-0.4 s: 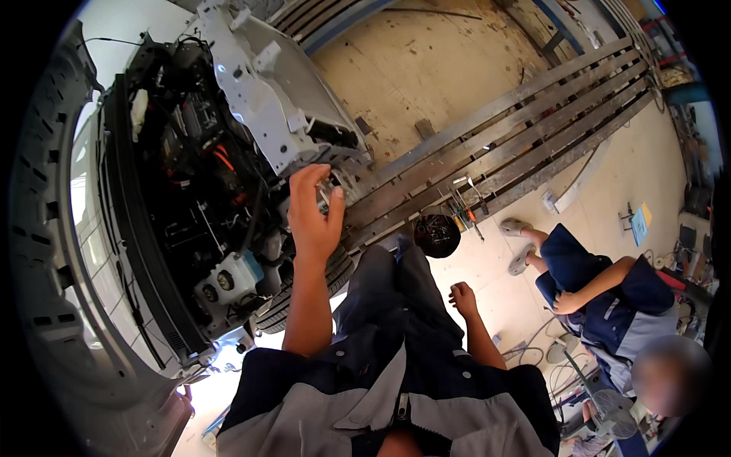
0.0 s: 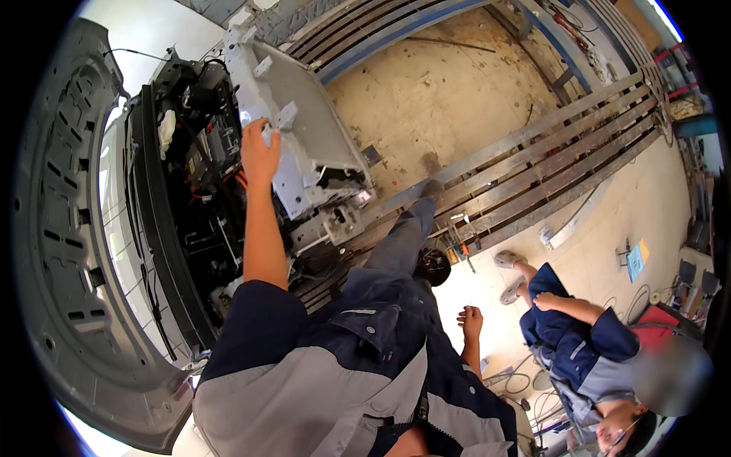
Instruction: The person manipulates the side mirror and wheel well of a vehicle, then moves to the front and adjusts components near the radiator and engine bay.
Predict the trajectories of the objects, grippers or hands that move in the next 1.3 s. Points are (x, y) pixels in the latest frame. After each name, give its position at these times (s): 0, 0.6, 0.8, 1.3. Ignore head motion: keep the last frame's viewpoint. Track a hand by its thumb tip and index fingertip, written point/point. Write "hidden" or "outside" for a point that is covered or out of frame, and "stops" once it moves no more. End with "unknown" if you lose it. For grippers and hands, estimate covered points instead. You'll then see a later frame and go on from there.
left hand: (275, 132)/(264, 121) (261, 130)/(244, 138) (250, 111)/(234, 123) (251, 100)/(235, 110)
right hand: (467, 308)/(464, 309) (537, 191)/(533, 194) (552, 170)/(549, 176) (518, 66)/(520, 72)

